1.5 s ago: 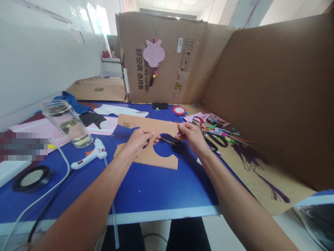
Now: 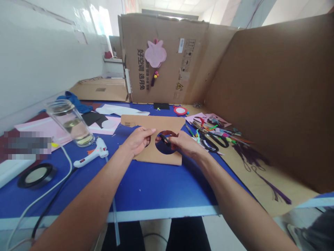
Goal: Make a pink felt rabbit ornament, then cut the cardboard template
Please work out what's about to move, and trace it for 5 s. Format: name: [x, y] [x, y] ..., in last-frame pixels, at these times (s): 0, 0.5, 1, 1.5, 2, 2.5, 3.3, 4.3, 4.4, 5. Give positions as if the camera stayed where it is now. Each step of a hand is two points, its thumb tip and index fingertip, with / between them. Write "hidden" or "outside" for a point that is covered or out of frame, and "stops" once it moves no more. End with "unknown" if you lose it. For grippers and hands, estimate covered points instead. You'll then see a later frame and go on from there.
brown cardboard template with round cutouts: [152, 141] [153, 141] [148, 138] [145, 135] stops
small black-handled scissors: [166, 139] [167, 144] [175, 130] [170, 129] [166, 131] [174, 127] stops
left hand: [159, 130]/[155, 133] [161, 133]/[157, 136] [151, 125]/[152, 127] [147, 123]/[149, 124] [148, 123]/[151, 125] stops
right hand: [167, 142]/[162, 139] [161, 143]/[157, 143] [170, 131]/[171, 128] [170, 126]/[166, 131] [165, 128]/[160, 133] [170, 126]/[166, 129] [168, 128]/[166, 128] stops

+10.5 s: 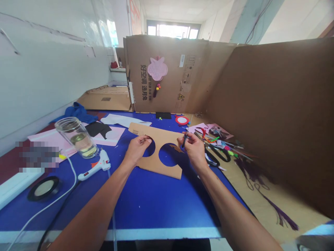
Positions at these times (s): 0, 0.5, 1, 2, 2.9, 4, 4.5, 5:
brown cardboard template with round cutouts: [157, 149] [164, 142] [167, 139] [154, 139] [157, 152] [157, 145] [154, 145] [152, 143]
small black-handled scissors: [185, 137] [194, 134] [201, 131] [195, 132] [176, 142] stops
left hand: [153, 141]/[153, 140] [152, 145]/[154, 146] [156, 149]/[154, 148] [144, 137]/[145, 137] [150, 141]/[150, 144] [155, 140]/[155, 134] [157, 143]/[155, 136] [153, 141]/[152, 138]
right hand: [178, 138]/[181, 133] [186, 134]/[190, 131] [192, 130]/[195, 129] [190, 131]/[188, 131] [170, 147]/[171, 143] [169, 143]/[173, 141] [167, 145]/[171, 142] [169, 143]/[173, 140]

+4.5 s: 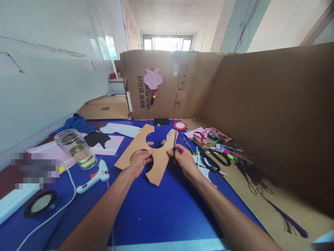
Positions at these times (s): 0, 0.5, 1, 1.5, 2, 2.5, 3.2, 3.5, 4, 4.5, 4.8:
small black-handled scissors: [174, 147] [177, 147] [181, 146] [184, 146] [185, 145] [184, 143] [185, 141] [185, 141] [186, 141] [194, 138] [192, 138]
left hand: [155, 151]/[154, 143] [152, 149]/[151, 146] [152, 150]/[151, 147] [152, 149]/[151, 148] [156, 151]/[155, 152] [150, 145]/[150, 146] [154, 153]/[155, 143] [153, 151]/[154, 143] [151, 148]/[152, 144] [152, 149]/[154, 145] [152, 150]/[154, 146]
right hand: [166, 152]/[170, 149] [167, 150]/[172, 147] [172, 150]/[176, 146] [177, 146]/[178, 146] [176, 149]/[179, 144] [176, 146]/[178, 143] [177, 144]/[179, 140] [177, 144]/[179, 141] [179, 143]/[180, 140] [190, 136]/[186, 137] [187, 137]/[185, 138]

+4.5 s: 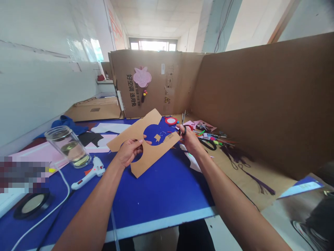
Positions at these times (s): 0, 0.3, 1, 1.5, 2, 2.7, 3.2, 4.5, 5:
small black-handled scissors: [183, 128] [181, 128] [178, 129] [173, 133] [172, 133] stops
left hand: [145, 140]/[147, 137] [146, 141]/[147, 138] [145, 141]/[147, 139] [147, 143]/[150, 143] [148, 145]/[150, 144] [147, 141]/[150, 145] [147, 142]/[148, 146] stops
right hand: [179, 125]/[177, 128] [177, 127]/[176, 129] [175, 129]/[172, 130] [172, 134]/[167, 135] [170, 136]/[165, 134] [168, 138]/[165, 135] stops

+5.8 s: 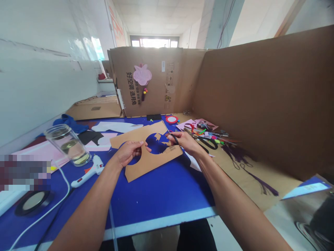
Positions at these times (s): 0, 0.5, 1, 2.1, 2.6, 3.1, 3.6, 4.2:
brown cardboard template with round cutouts: [144, 149] [144, 151] [144, 147] [136, 142] [136, 143] [135, 143] [135, 143] [139, 145]
small black-handled scissors: [171, 135] [172, 135] [177, 129] [172, 137] [171, 137] [171, 139] [172, 140] [175, 134]
left hand: [146, 142]/[147, 146] [147, 144]/[148, 148] [144, 140]/[146, 143] [132, 135]/[135, 135] [132, 136]/[136, 136] [133, 135]/[135, 137] [133, 135]/[135, 137] [136, 137]/[140, 138]
right hand: [167, 137]/[166, 140] [167, 136]/[171, 142] [170, 132]/[171, 134] [169, 143]/[165, 138] [169, 144]/[165, 140] [169, 145]/[165, 143] [169, 144]/[167, 145] [168, 138]/[170, 133]

